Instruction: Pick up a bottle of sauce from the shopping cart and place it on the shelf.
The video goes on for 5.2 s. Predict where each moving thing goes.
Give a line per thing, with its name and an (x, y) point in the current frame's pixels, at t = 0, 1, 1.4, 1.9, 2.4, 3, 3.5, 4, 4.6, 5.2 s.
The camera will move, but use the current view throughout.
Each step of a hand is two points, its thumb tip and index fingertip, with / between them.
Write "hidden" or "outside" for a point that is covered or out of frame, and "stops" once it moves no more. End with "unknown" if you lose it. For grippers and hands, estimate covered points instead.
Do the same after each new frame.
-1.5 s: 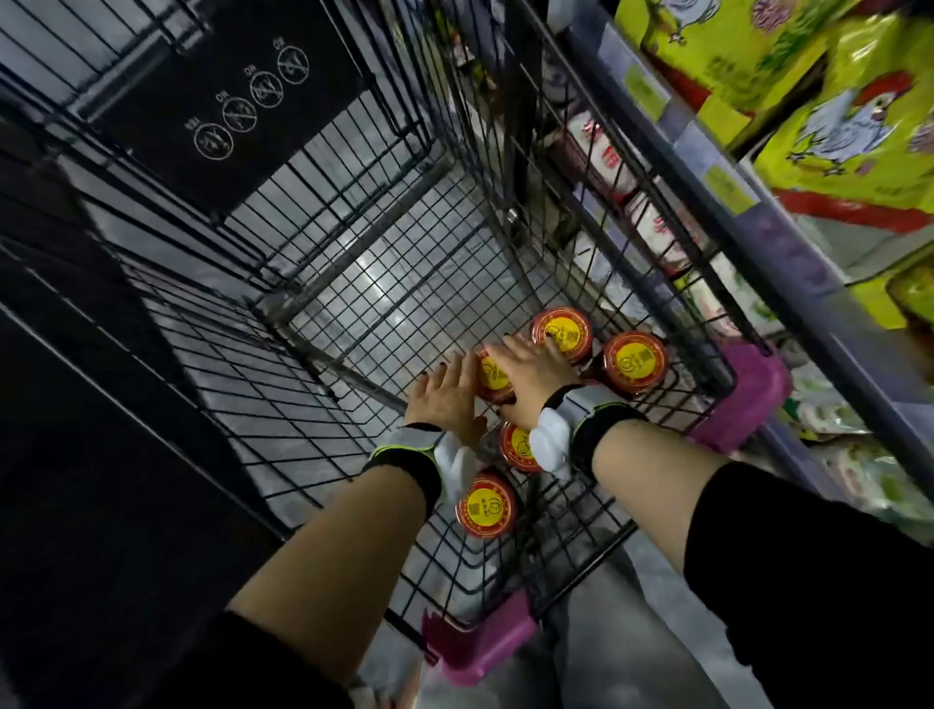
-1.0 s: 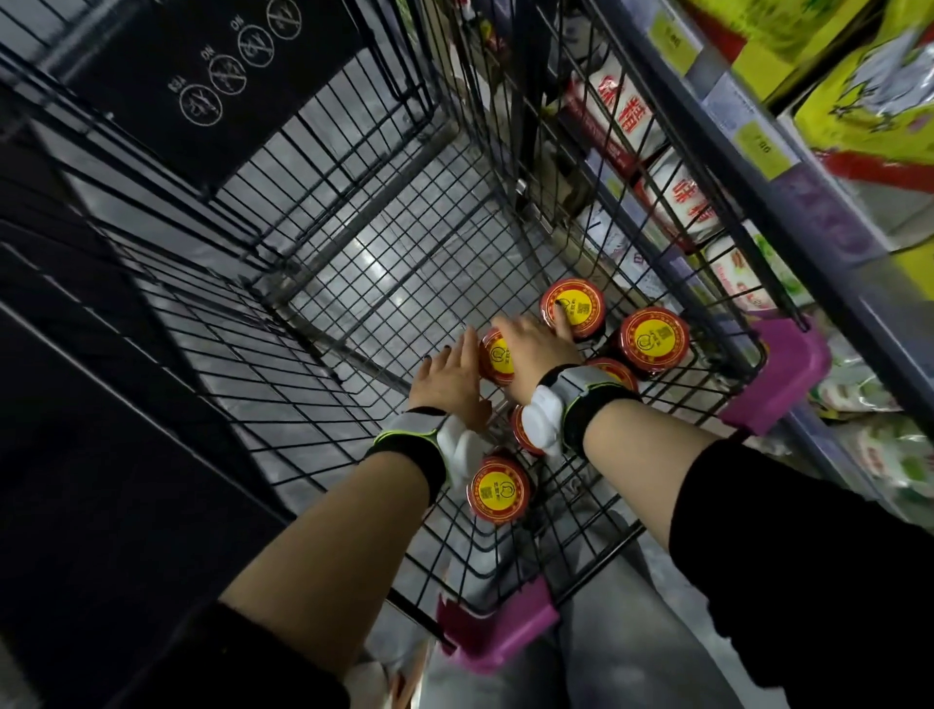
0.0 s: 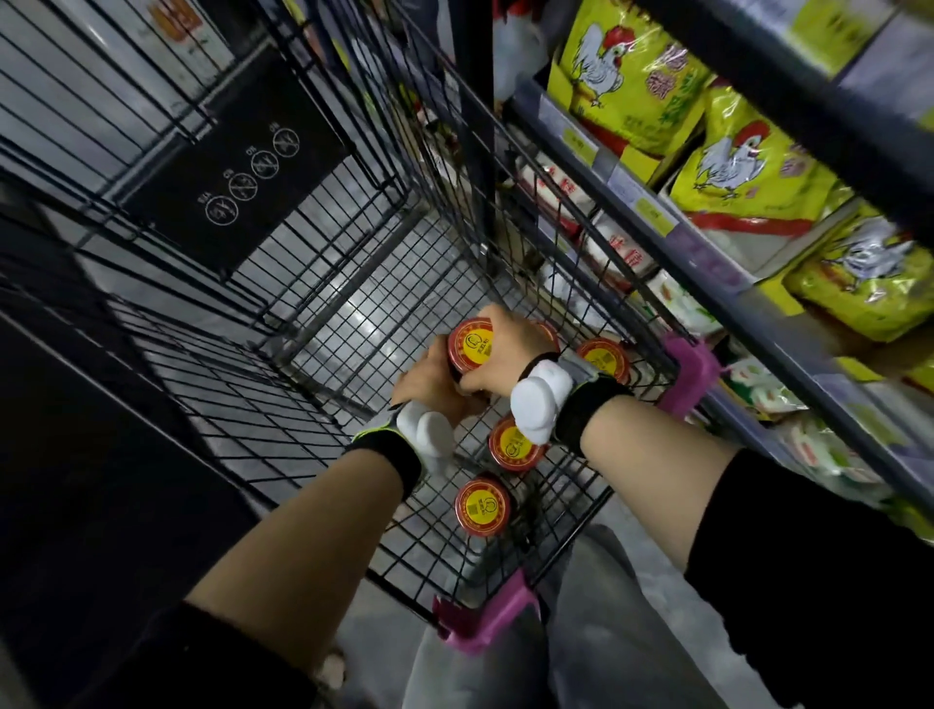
red-lidded sauce jar with yellow label: (476, 352) (584, 350) (723, 336) outside hidden hidden hidden hidden hidden hidden
left hand: (490, 401)/(453, 342) (580, 407)/(597, 338) (808, 474)/(685, 289) outside unknown
right hand: (460, 384)/(477, 317) (551, 421)/(603, 319) (707, 367)/(773, 278) outside unknown

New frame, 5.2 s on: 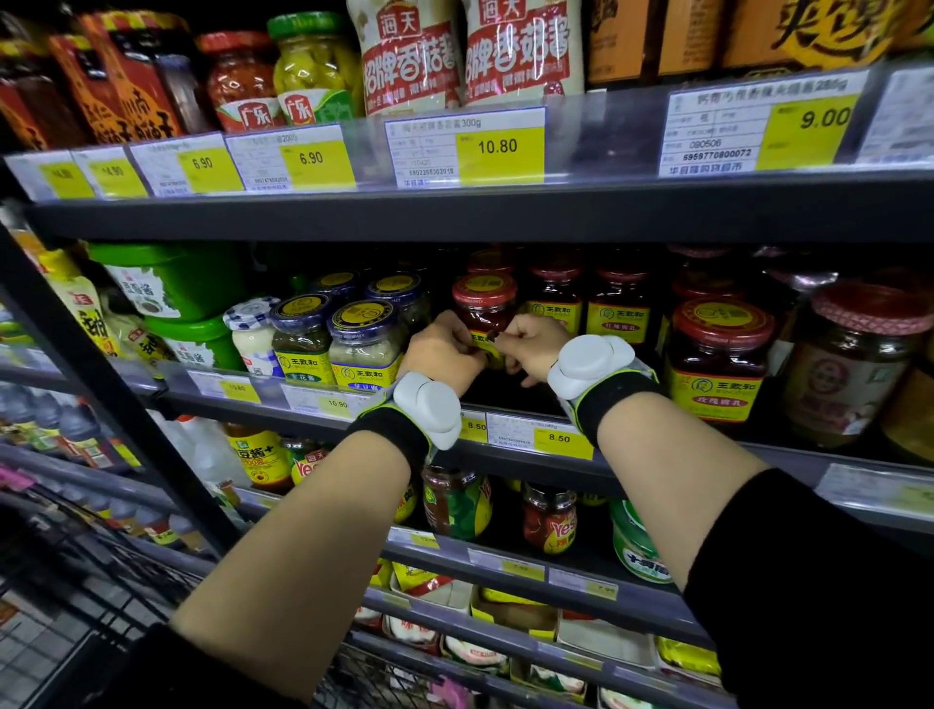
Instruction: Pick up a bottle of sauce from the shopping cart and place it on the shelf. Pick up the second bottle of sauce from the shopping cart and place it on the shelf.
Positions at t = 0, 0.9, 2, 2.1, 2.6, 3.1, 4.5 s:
left hand: (480, 354)/(468, 340) (462, 349)/(447, 310) (339, 557)/(328, 501) (331, 589)/(318, 532) (288, 703)/(279, 647) outside outside
right hand: (495, 337)/(504, 348) (481, 338)/(503, 311) (345, 564)/(324, 509) (332, 595)/(312, 541) outside/(279, 651) outside outside

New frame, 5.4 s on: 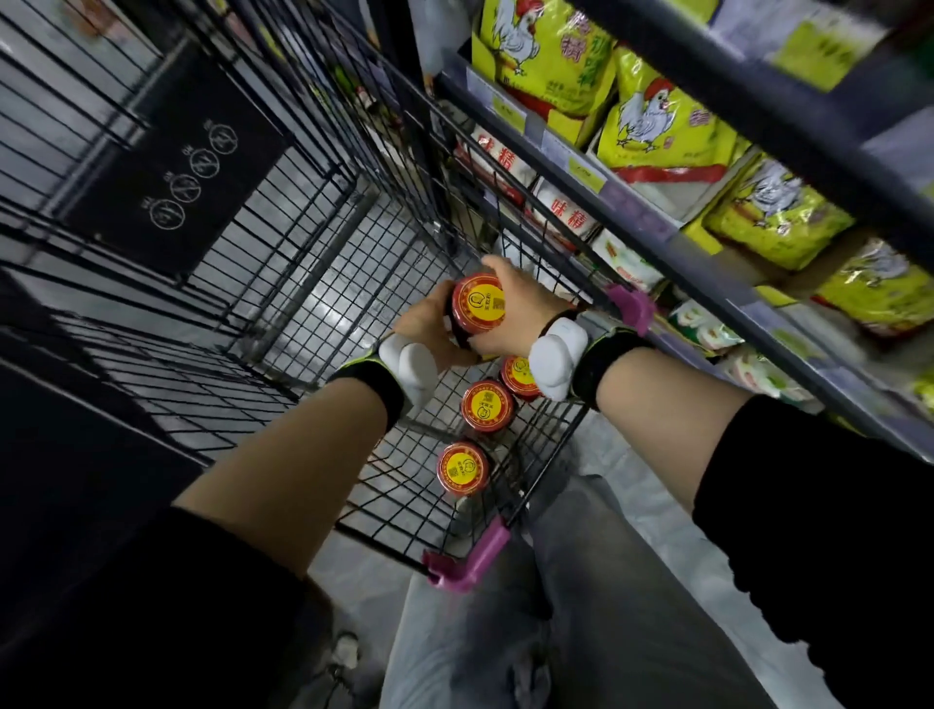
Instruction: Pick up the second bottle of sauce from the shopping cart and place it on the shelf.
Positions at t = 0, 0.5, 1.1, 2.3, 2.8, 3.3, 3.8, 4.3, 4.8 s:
red-lidded sauce jar with yellow label: (479, 310) (513, 307) (645, 258) hidden hidden hidden hidden hidden hidden
left hand: (478, 361)/(460, 290) (492, 357)/(493, 274) (607, 337)/(645, 206) unknown
right hand: (470, 342)/(483, 255) (541, 361)/(555, 269) (655, 347)/(687, 206) unknown

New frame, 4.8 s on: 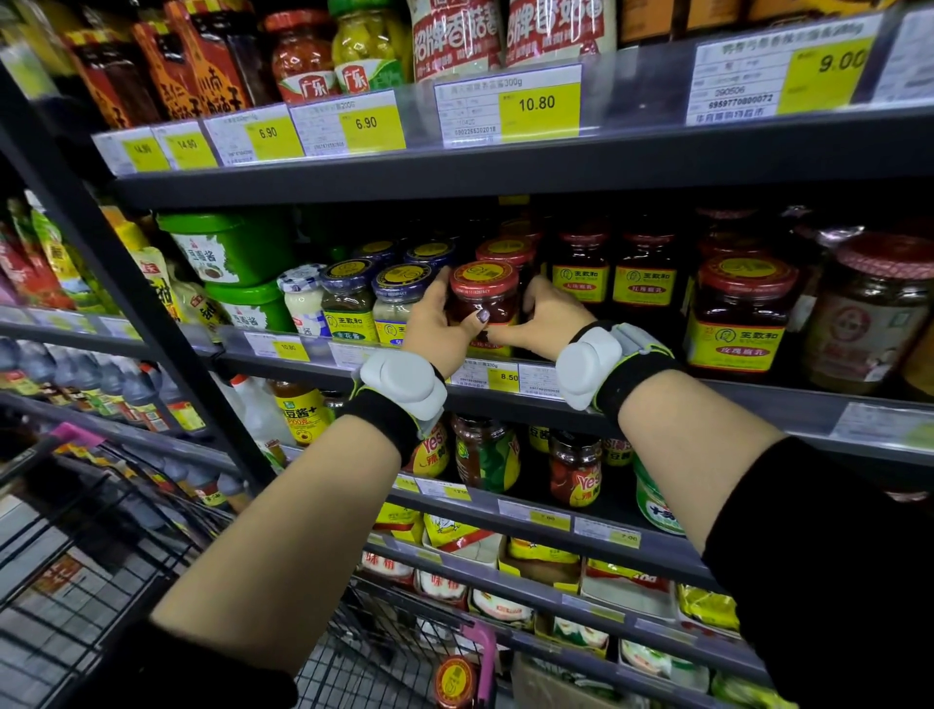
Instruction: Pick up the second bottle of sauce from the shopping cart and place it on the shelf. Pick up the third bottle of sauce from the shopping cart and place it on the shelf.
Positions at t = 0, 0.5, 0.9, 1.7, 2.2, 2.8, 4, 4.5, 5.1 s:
left hand: (480, 317)/(444, 272) (480, 315)/(441, 269) (463, 336)/(447, 276) (421, 465)/(415, 410) (387, 581)/(371, 527) outside/(351, 661) outside outside outside
right hand: (485, 329)/(521, 300) (489, 325)/(529, 321) (489, 338)/(514, 339) (435, 469)/(416, 423) (396, 583)/(380, 540) (384, 704)/(367, 665) outside outside outside

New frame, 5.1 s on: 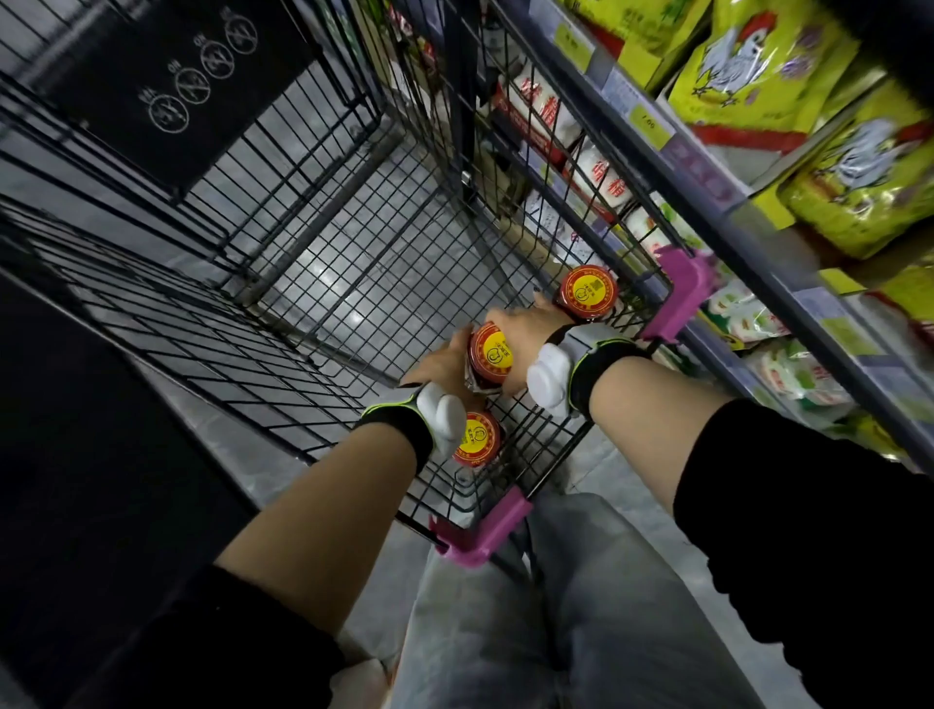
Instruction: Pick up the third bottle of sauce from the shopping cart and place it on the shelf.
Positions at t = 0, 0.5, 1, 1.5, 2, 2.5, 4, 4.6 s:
red-lidded sauce jar with yellow label: (493, 358) (508, 339) (538, 319) (616, 254) (845, 165) outside hidden hidden
left hand: (485, 399)/(469, 316) (510, 389)/(490, 312) (517, 364)/(511, 278) (581, 322)/(578, 197) (741, 257)/(786, 68) outside unknown
right hand: (508, 379)/(492, 325) (517, 379)/(500, 304) (541, 359)/(552, 244) (608, 306)/(611, 216) (780, 279)/(809, 120) outside unknown

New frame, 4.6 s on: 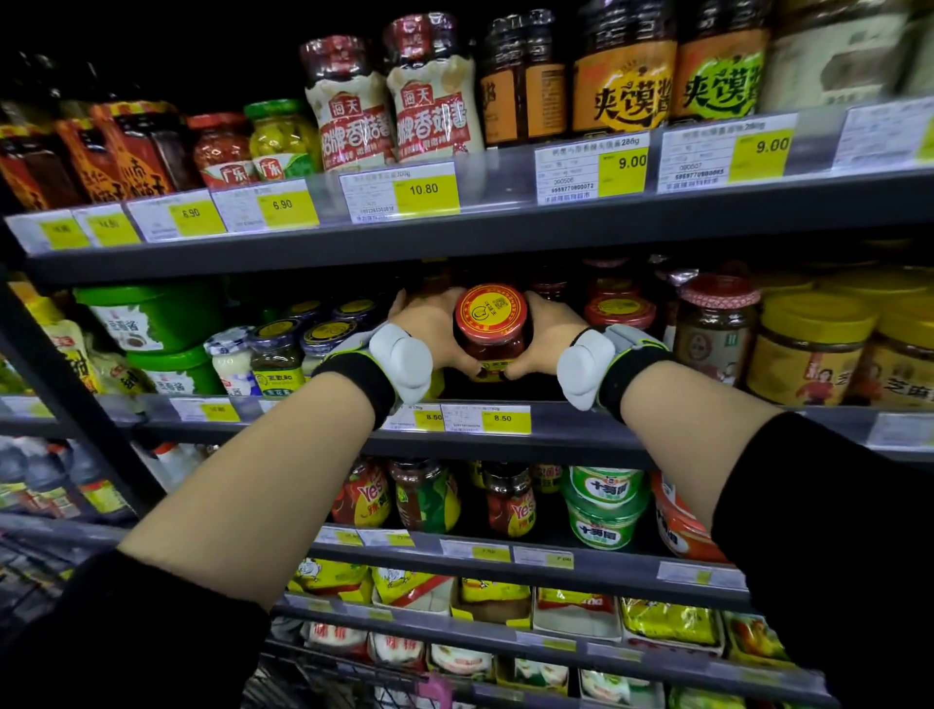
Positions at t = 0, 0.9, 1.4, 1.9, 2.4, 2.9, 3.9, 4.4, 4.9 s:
left hand: (482, 367)/(473, 294) (475, 370)/(473, 290) (481, 350)/(476, 291) (482, 341)/(473, 289) (473, 340)/(467, 290) (469, 329)/(467, 286) (467, 343)/(475, 295) (470, 361)/(481, 341) (413, 411)/(417, 379)
right hand: (503, 371)/(511, 305) (494, 380)/(509, 320) (493, 371)/(513, 324) (496, 361)/(520, 330) (493, 367)/(511, 360) (504, 359)/(507, 352) (501, 370)/(489, 358) (483, 376)/(480, 374) (427, 408)/(424, 396)

